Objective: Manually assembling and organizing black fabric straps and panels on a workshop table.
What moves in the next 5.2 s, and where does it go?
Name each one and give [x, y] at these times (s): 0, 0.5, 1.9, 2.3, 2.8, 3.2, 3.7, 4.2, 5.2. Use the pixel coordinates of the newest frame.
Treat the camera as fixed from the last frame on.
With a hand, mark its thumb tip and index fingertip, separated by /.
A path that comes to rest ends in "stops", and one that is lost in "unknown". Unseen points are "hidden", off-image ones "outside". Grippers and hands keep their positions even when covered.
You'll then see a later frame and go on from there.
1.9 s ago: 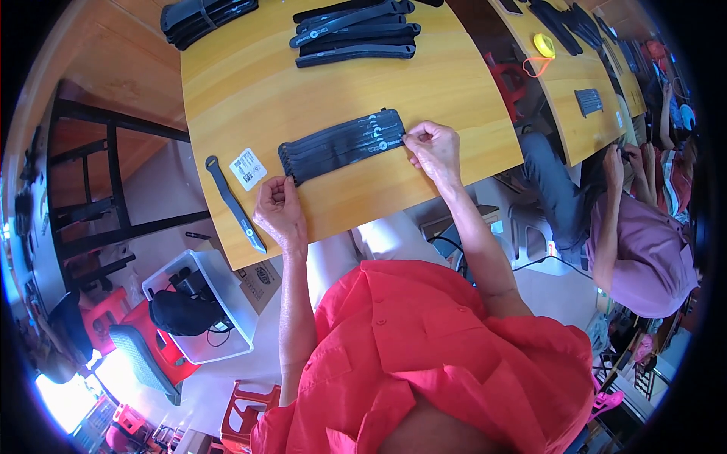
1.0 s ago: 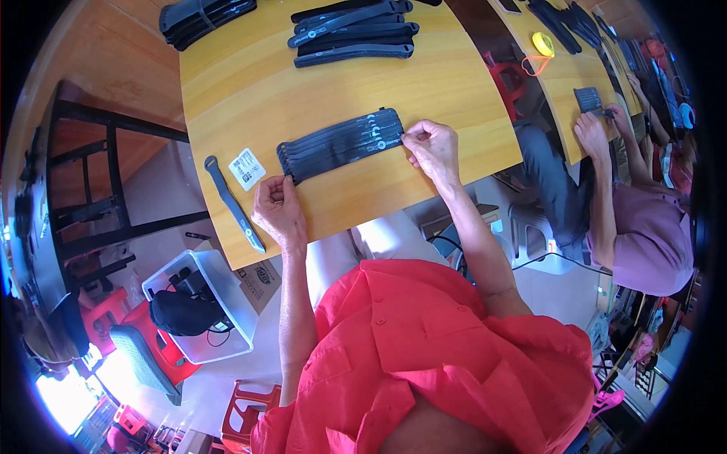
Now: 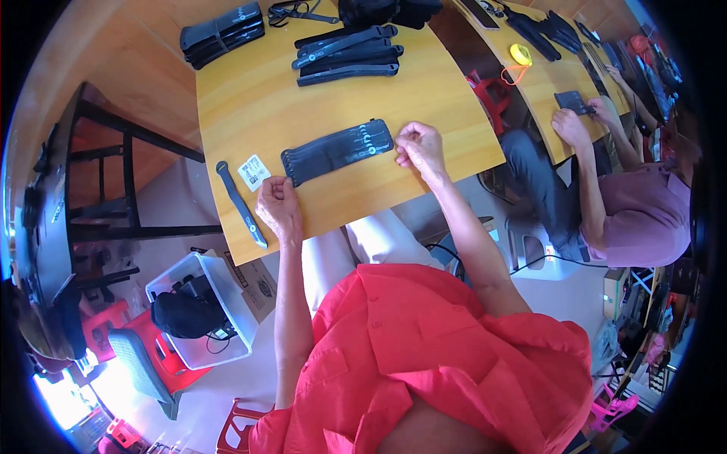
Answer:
black strap with white logo: [240, 205] [240, 205] [238, 193] [224, 234] [258, 233] [258, 235] [274, 248] [275, 243] [271, 231]
black strap with white logo: [240, 204] [240, 204] [237, 192] [224, 233] [257, 232] [257, 235] [273, 247] [274, 242] [271, 231]
left hand: [286, 181]/[286, 182] [319, 188]/[283, 161] [250, 222]/[236, 228] [238, 246]/[246, 243] [262, 247]/[278, 233] [264, 247]/[281, 229] [294, 257]/[297, 250] [306, 261]/[299, 253] [294, 261]/[291, 253]
right hand: [397, 138]/[399, 140] [343, 179]/[348, 143] [405, 139]/[406, 130] [412, 134]/[409, 129] [314, 250]/[307, 241] [307, 274]/[292, 259] [319, 244]/[307, 236] [320, 255]/[307, 247] [312, 258]/[293, 243]

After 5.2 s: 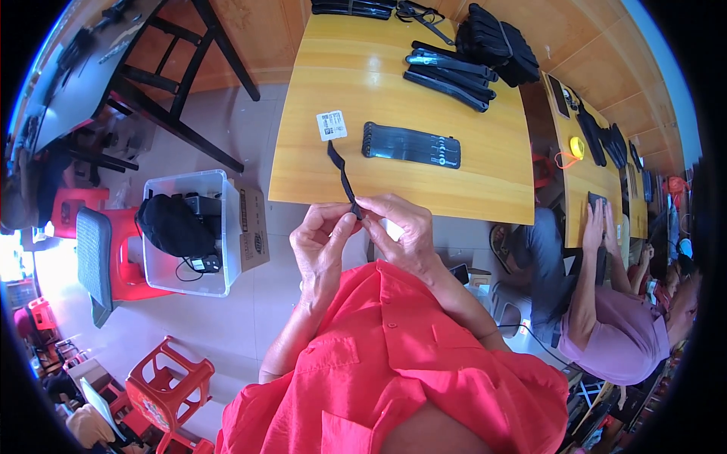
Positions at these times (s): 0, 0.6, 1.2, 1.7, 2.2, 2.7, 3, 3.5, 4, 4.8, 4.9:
black strap with white logo: [344, 178] [335, 175] [333, 174] [335, 174] [324, 170] [314, 165] [333, 166] [335, 158] [365, 173] [335, 180] [345, 177]
black strap with white logo: [344, 178] [335, 175] [332, 174] [335, 174] [324, 170] [314, 165] [333, 166] [335, 158] [365, 173] [334, 181] [344, 177]
left hand: [351, 216]/[350, 208] [355, 215]/[355, 210] [348, 210]/[345, 206] [346, 209]/[354, 206] [346, 209]/[350, 206] [347, 210]/[354, 204] [349, 210]/[358, 207] [351, 228]/[343, 204] [354, 232]/[349, 207] [354, 233]/[330, 226] [348, 235]/[328, 232]
right hand: [367, 222]/[361, 199] [369, 215]/[365, 203] [363, 218]/[363, 209] [369, 219]/[364, 212] [367, 221]/[364, 213] [370, 223]/[365, 216] [371, 226]/[363, 223] [361, 224]/[356, 223] [361, 230]/[358, 228] [360, 231]/[356, 230] [356, 236]/[354, 236]

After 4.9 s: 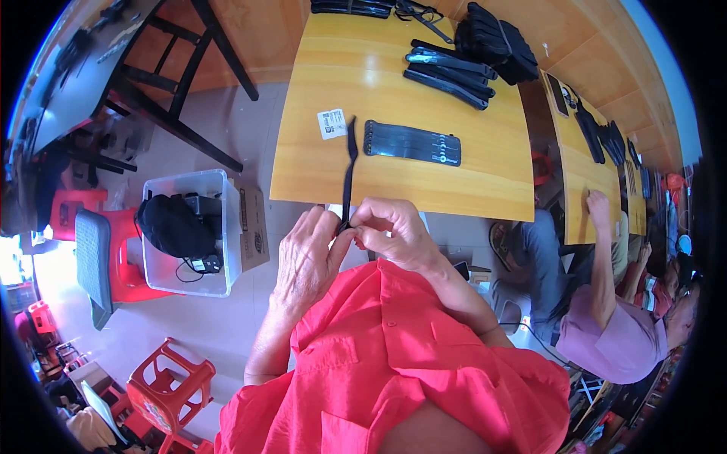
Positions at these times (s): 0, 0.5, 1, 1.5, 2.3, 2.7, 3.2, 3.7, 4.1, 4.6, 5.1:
black strap with white logo: [349, 174] [347, 233] [354, 208] [381, 216] [568, 183] [535, 157] [513, 194] [417, 216] [406, 189] [408, 163] [409, 162]
black strap with white logo: [349, 174] [345, 233] [351, 208] [356, 224] [194, 183] [289, 111] [320, 105] stops
left hand: [352, 232]/[333, 229] [353, 255]/[345, 273] [354, 221]/[355, 251] [335, 212]/[321, 245] [143, 237]/[155, 260] [275, 136]/[294, 147] [298, 145]/[307, 163] [403, 228]/[393, 230] [352, 190]/[354, 194] [356, 155]/[356, 159] [357, 154]/[356, 154]
right hand: [361, 233]/[359, 233] [374, 255]/[368, 259] [359, 225]/[367, 240] [399, 196]/[404, 226] [606, 179]/[598, 198] [578, 181]/[571, 177] [561, 201]/[557, 190] [459, 217]/[457, 202] [460, 195]/[462, 194] [456, 171]/[454, 172] [457, 169]/[455, 172]

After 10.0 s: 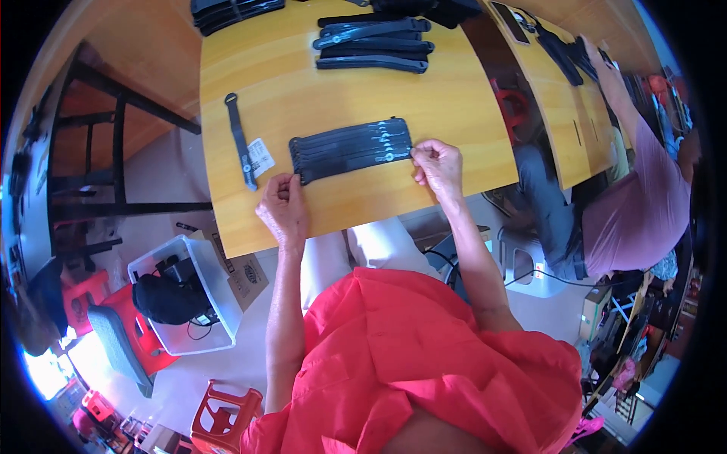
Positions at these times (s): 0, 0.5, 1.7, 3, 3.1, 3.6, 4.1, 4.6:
left hand: [295, 178]/[292, 180] [292, 177]/[291, 181] [292, 178]/[291, 183] [293, 176]/[291, 181] [293, 176]/[292, 181] [293, 175]/[291, 179] [291, 171]/[283, 181] [286, 180]/[269, 166]

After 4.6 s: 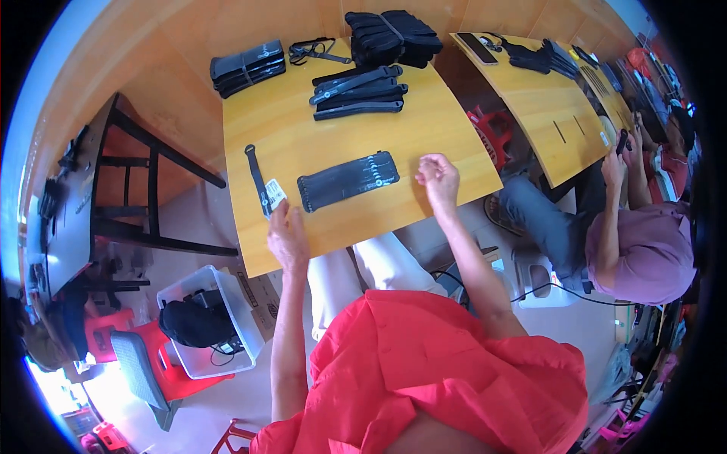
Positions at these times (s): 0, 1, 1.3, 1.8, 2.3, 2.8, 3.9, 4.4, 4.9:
black strap with white logo: [258, 180] [258, 180] [258, 180] [247, 216] [277, 253] [276, 243] [248, 274] [245, 272] [250, 267]
left hand: [298, 211]/[284, 200] [333, 204]/[298, 177] [267, 205]/[248, 205] [255, 234]/[265, 235] [301, 275]/[311, 271] [292, 267]/[309, 258] [295, 272]/[300, 268] [300, 275]/[307, 272] [305, 274]/[310, 272]
right hand: [418, 161]/[419, 158] [414, 167]/[423, 148] [420, 162]/[424, 153] [426, 157]/[425, 153] [317, 293]/[303, 275] [317, 273]/[309, 262] [322, 282]/[315, 274] [327, 282]/[321, 277] [331, 278]/[326, 279]

